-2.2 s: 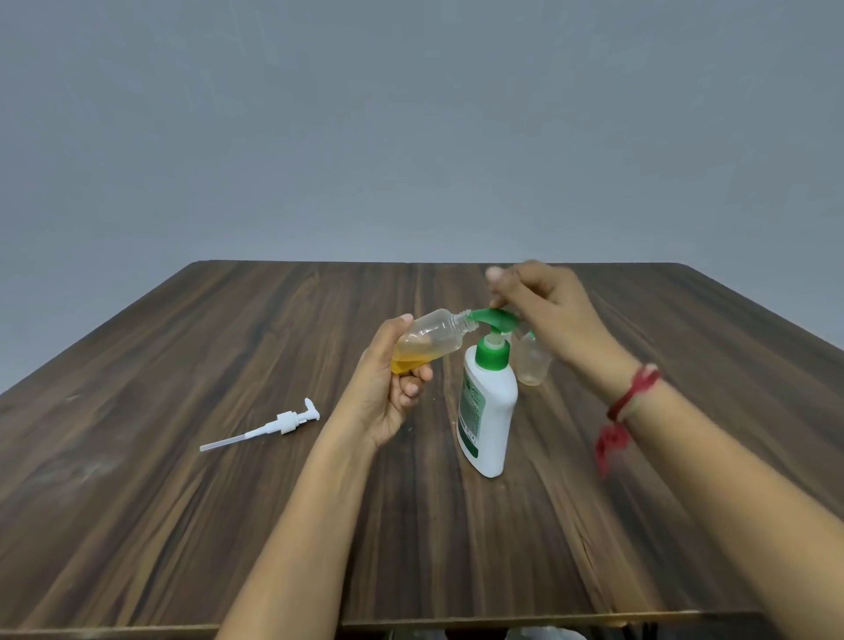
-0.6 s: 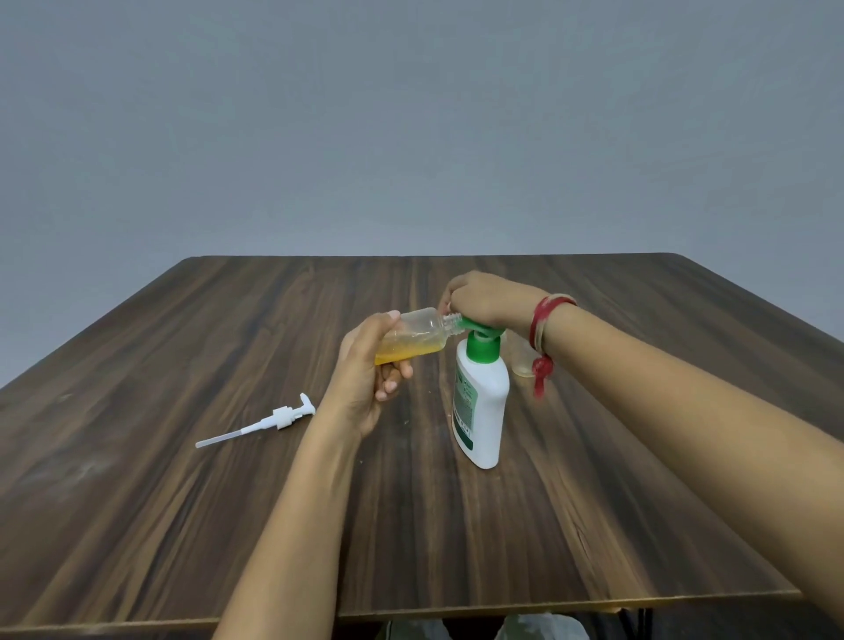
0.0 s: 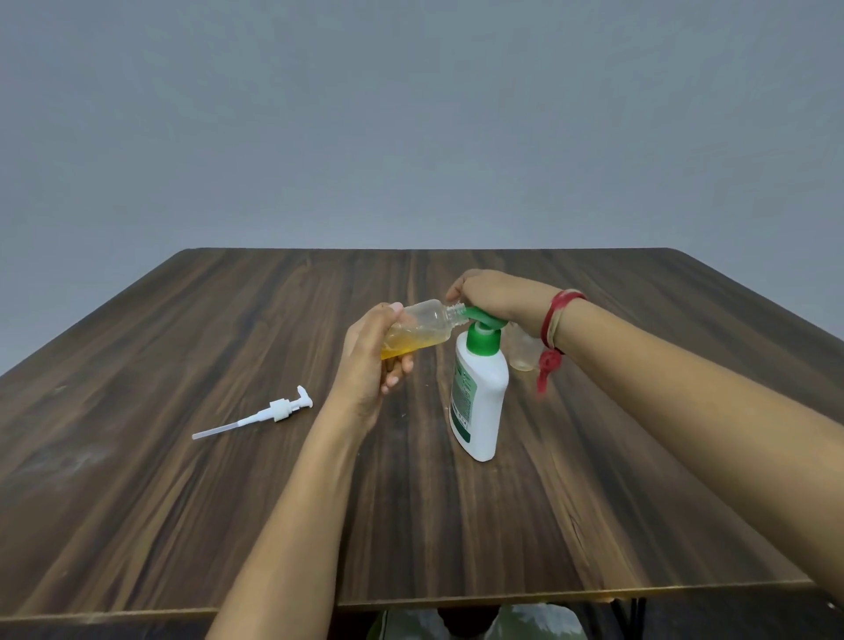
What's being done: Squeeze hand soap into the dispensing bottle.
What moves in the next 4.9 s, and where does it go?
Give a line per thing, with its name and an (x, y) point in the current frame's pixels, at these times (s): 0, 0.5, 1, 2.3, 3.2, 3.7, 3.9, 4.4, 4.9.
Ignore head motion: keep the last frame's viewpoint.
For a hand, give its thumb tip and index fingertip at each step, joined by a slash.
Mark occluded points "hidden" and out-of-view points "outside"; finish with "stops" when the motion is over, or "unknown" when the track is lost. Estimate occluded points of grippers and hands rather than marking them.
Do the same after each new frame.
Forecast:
left hand: (400, 302)/(422, 323) (381, 305)/(404, 335) (393, 314)/(418, 342) stops

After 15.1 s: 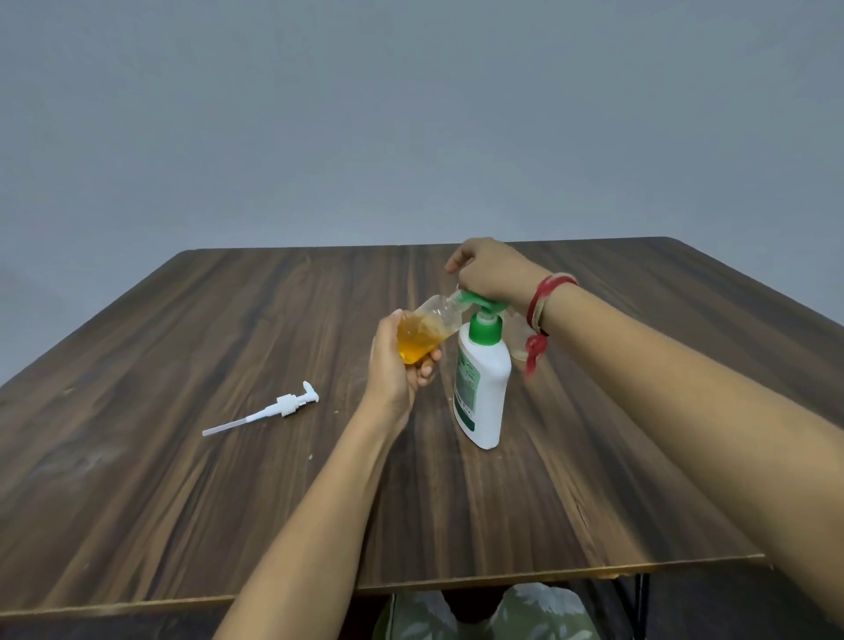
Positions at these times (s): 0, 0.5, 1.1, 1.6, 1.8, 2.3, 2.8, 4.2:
left hand: (400, 311)/(438, 330) (399, 311)/(436, 331) (405, 306)/(446, 328) (446, 327)/(448, 321) (451, 340)/(446, 323) (458, 349)/(428, 328) (458, 347)/(440, 329) (463, 352)/(450, 332)

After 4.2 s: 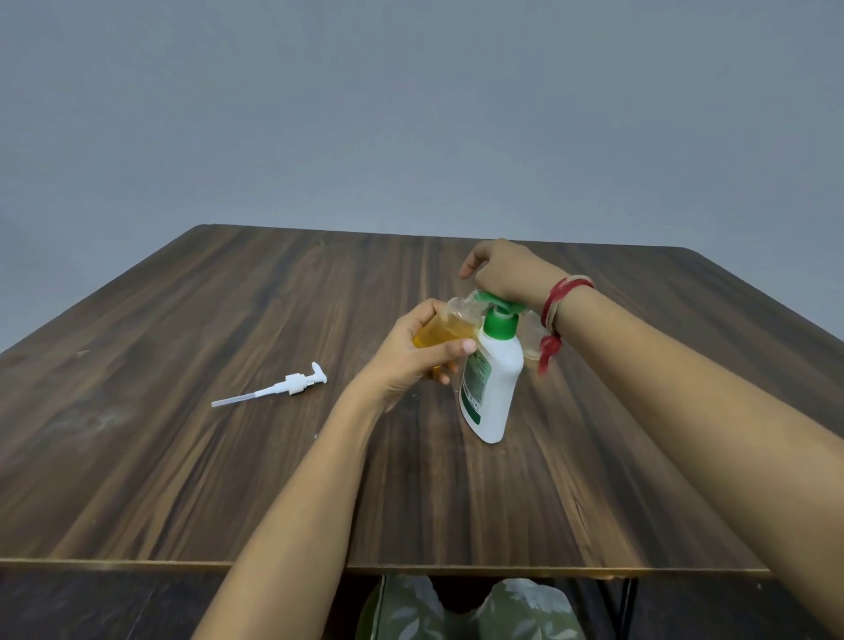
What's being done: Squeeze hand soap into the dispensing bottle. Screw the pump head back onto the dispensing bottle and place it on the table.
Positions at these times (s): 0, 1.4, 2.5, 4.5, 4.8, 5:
small clear dispensing bottle: (446, 329) (450, 327) (450, 327) hidden (407, 309) (412, 308)
white pump head with tube: (287, 385) (287, 385) (287, 385) (276, 380) (292, 158) (472, 141)
right hand: (487, 275)/(458, 278) (492, 269)/(461, 275) (476, 269)/(458, 273) (285, 372)/(279, 365) (326, 155)/(287, 126) (505, 126)/(479, 127)

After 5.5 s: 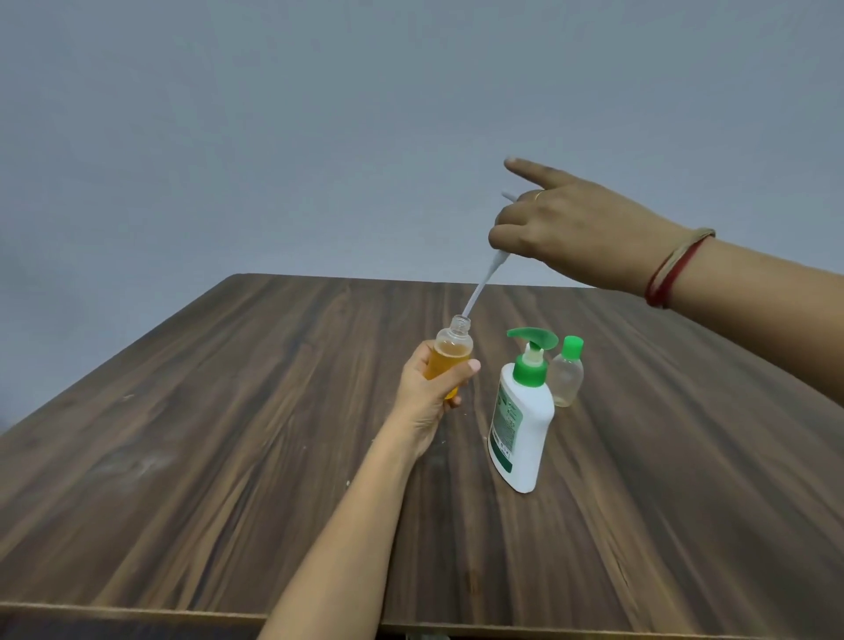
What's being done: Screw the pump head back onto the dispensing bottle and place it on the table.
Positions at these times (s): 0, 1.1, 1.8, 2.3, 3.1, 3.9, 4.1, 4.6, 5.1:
small clear dispensing bottle: (448, 359) (452, 361) (445, 347) (461, 339) (470, 354) (473, 362) (476, 355) (472, 362) (467, 364)
white pump head with tube: (501, 253) (460, 309) (447, 291) (477, 274) (494, 292) (499, 299) (510, 293) (495, 298) (490, 301)
left hand: (476, 362)/(461, 346) (484, 362)/(467, 344) (475, 342)/(460, 327) (497, 334)/(475, 320) (509, 348)/(487, 330) (514, 362)/(495, 342) (521, 350)/(490, 334) (509, 358)/(494, 331) (500, 362)/(491, 338)
right hand: (542, 212)/(529, 239) (468, 317)/(455, 297) (436, 286)/(445, 288) (445, 290)/(468, 280) (456, 319)/(499, 213) (481, 305)/(466, 232) (455, 305)/(494, 226) (469, 321)/(492, 228) (456, 320)/(469, 257)

